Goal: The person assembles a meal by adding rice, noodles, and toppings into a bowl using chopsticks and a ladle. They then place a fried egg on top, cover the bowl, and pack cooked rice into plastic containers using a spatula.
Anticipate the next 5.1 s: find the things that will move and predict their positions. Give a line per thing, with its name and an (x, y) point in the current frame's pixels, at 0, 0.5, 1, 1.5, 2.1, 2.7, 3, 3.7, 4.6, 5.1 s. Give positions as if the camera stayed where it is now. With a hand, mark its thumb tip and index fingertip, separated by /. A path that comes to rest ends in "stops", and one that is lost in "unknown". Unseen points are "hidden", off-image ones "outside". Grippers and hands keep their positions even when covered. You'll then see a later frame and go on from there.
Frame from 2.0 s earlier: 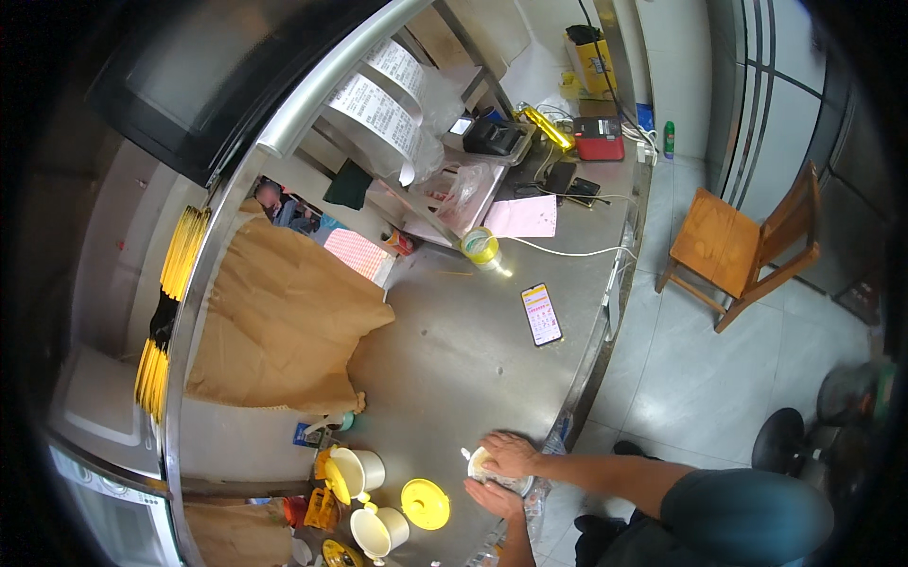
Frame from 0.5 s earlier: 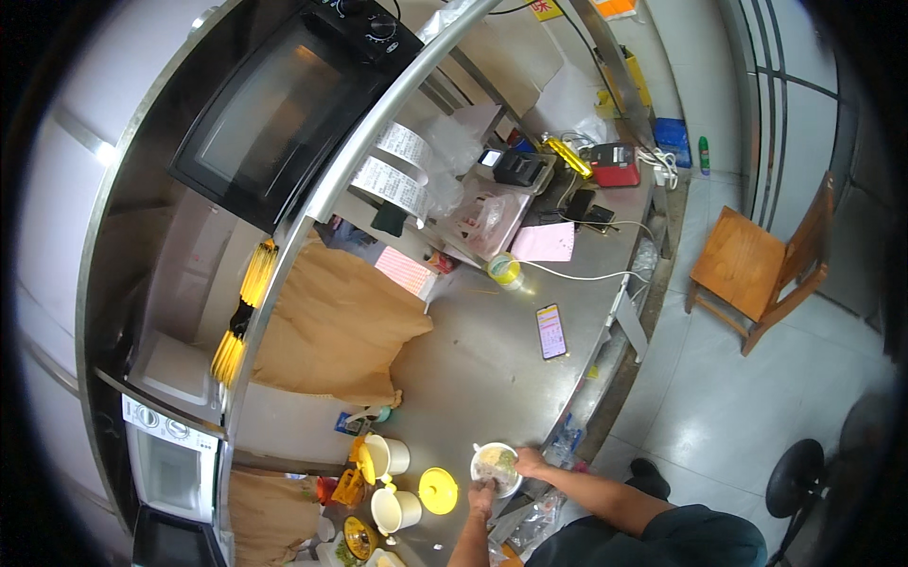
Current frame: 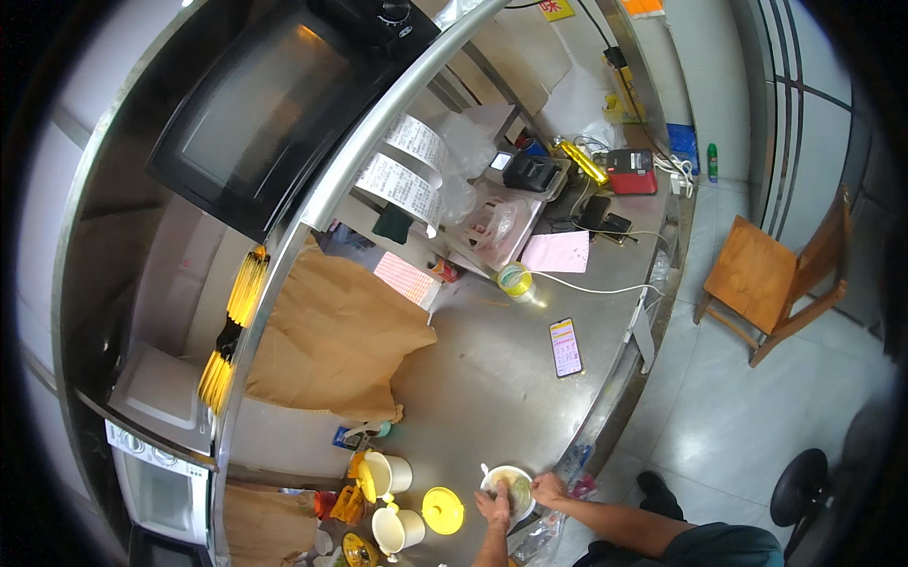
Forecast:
white takeaway bowl of food: (506, 493) (512, 487) (511, 490) (511, 489) (513, 489) (516, 488) (515, 482) (518, 477) stops
clear plastic bowl lid: (506, 492) (512, 483) (513, 487) (512, 486) (513, 486) (518, 486) (517, 479) (520, 474) stops
left hand: (503, 484)/(475, 493) (543, 490)/(487, 482) (544, 495)/(486, 481) (536, 479)/(482, 480) (538, 481)/(484, 480) (550, 487)/(493, 474) (549, 492)/(495, 472) (551, 486)/(496, 470) (553, 482)/(498, 473) (557, 477)/(500, 470)
right hand: (531, 480)/(531, 479) (509, 460)/(512, 459) (500, 462)/(502, 462) (496, 451)/(496, 452) (506, 459)/(507, 459) (524, 467)/(529, 466) (520, 460)/(529, 459) (519, 452)/(521, 450) (521, 450)/(523, 448) (523, 443)/(524, 443)

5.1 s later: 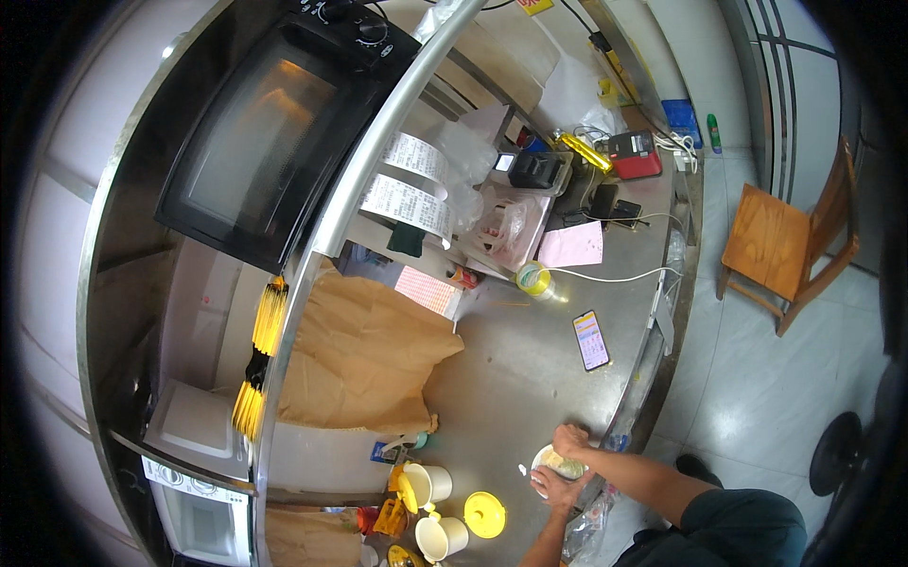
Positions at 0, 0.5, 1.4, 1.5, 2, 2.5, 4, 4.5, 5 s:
white takeaway bowl of food: (559, 469) (563, 470) (562, 470) (562, 469) (548, 467) hidden (543, 479) stops
clear plastic bowl lid: (560, 466) (564, 467) (561, 470) (561, 469) (549, 469) hidden (548, 485) stops
left hand: (594, 471)/(537, 469) (597, 472)/(540, 468) (590, 484)/(552, 459) (589, 486)/(552, 458) (567, 486)/(543, 450) (700, 531)/(717, 505) unknown
right hand: (558, 440)/(559, 440) (561, 445)/(564, 443) (586, 485)/(589, 489) (588, 489)/(588, 490) (562, 488)/(560, 477) outside unknown

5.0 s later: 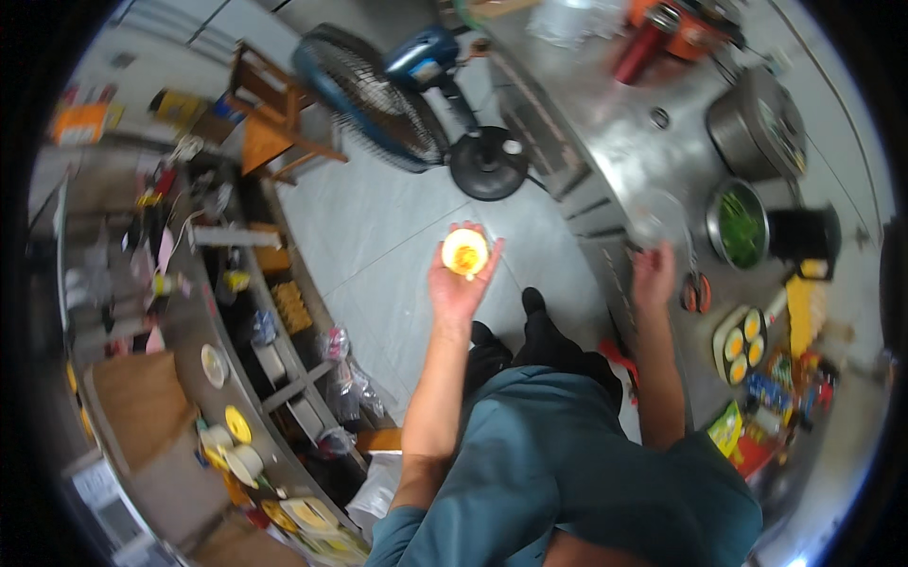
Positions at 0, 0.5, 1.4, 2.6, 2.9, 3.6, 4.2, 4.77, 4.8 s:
clear plastic bowl lid: (213, 364) (213, 364) (212, 367) (204, 377) (206, 380) (209, 376) (203, 381) (221, 374) (221, 374)
fried egg: (464, 252) (385, 340) (259, 434) (236, 380) (238, 379) (226, 370) (223, 372) (240, 368) (240, 369)
left hand: (448, 243)/(454, 228) (374, 325)/(379, 311) (263, 441)/(258, 431) (238, 392)/(232, 381) (241, 394)/(236, 380) (232, 378)/(234, 382) (220, 380)/(219, 389) (240, 379)/(240, 385) (239, 382)/(240, 387)
right hand: (665, 247)/(660, 251) (536, 248)/(531, 251) (206, 350)/(208, 347) (211, 360)/(215, 362) (215, 368)/(220, 368) (219, 365)/(223, 364) (205, 370)/(198, 365) (220, 360)/(221, 359) (220, 358)/(223, 357)

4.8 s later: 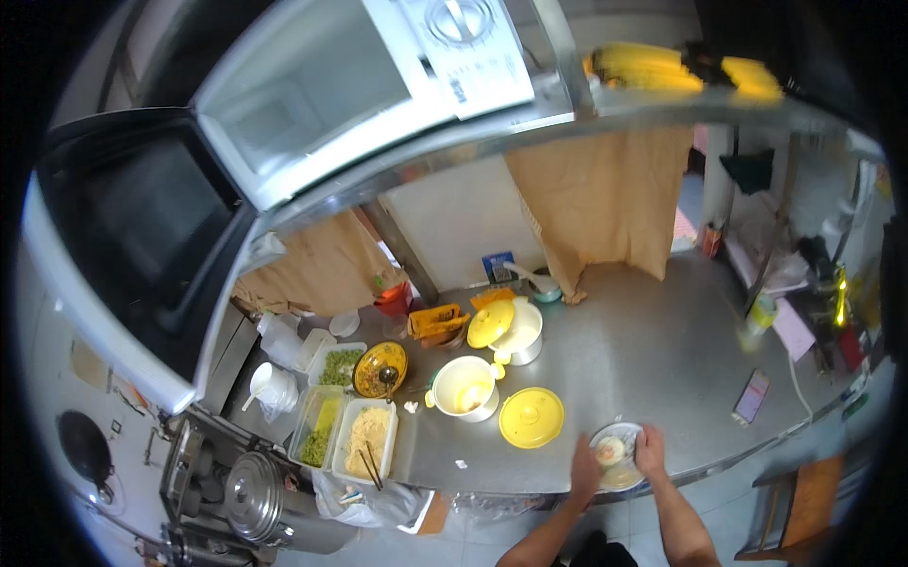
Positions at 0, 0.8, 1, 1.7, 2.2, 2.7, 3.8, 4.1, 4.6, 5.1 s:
white takeaway bowl of food: (619, 456) (167, 190) (270, 105) (174, 130) hidden hidden hidden hidden hidden hidden
clear plastic bowl lid: (619, 454) hidden (238, 97) (172, 115) hidden hidden hidden hidden hidden hidden
fried egg: (609, 451) (348, 103) hidden hidden hidden hidden hidden hidden hidden hidden
white microwave door: (139, 248) (139, 248) (139, 248) (138, 217) (245, 85) (270, 91) hidden hidden hidden (280, 95)
left hand: (593, 455)/(584, 441) (341, 479)/(355, 479) (326, 490)/(334, 482) (117, 306)/(155, 290) (271, 86)/(297, 108) (374, 60)/(373, 75) outside outside outside (368, 546)/(368, 551)
right hand: (640, 432)/(638, 429) (379, 101)/(391, 109) (329, 57)/(357, 64) (472, 41)/(489, 47) (473, 40)/(471, 52) (611, 448)/(602, 456) (415, 560)/(423, 547) (372, 562)/(383, 548) (315, 558)/(321, 556) outside

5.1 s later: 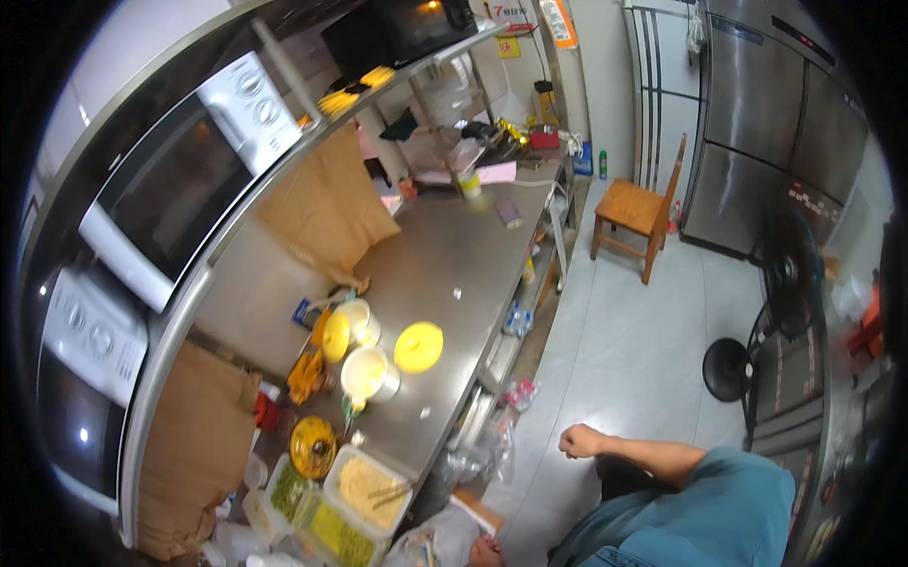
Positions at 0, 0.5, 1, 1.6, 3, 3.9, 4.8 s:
clear rectangular plastic container: hidden hidden hidden hidden hidden (592, 317) outside
left hand: (484, 538)/(492, 542) (511, 407)/(509, 405) (511, 310)/(509, 317) (544, 249)/(542, 257) (559, 238)/(553, 252) (593, 304)/(570, 311) outside
right hand: (562, 445)/(565, 451) (564, 198)/(563, 194) (466, 85)/(470, 79) (436, 85)/(440, 77) (441, 77)/(447, 68) (555, 293)/(572, 319) outside

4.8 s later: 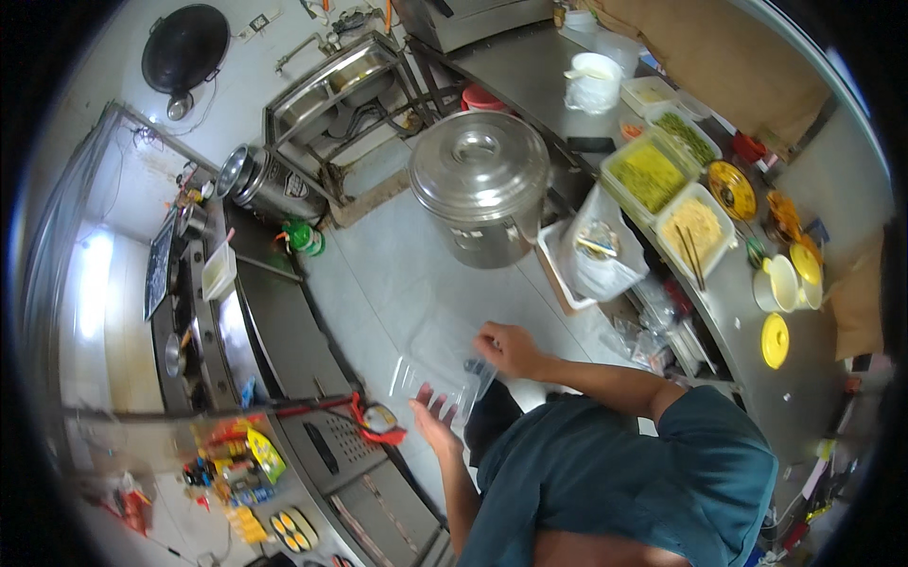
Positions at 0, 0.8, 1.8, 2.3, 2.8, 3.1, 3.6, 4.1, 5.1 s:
clear rectangular plastic container: (443, 369) (332, 157) outside outside outside outside outside (446, 4) (465, 30)
steel steamer cabinet door: (482, 20) (482, 20) outside outside outside outside outside outside outside
white slotted rice spatula: (585, 72) (585, 72) (585, 72) (585, 72) (585, 72) (585, 72) (585, 72) (585, 72) (546, 16)
left hand: (418, 398)/(420, 387) (319, 156)/(333, 154) outside outside outside outside outside outside/(466, 8) (460, 22)/(475, 31)
right hand: (479, 343)/(487, 343) (505, 158)/(511, 164) (467, 1)/(468, 4) outside outside outside outside (601, 82)/(620, 86) (542, 35)/(551, 23)

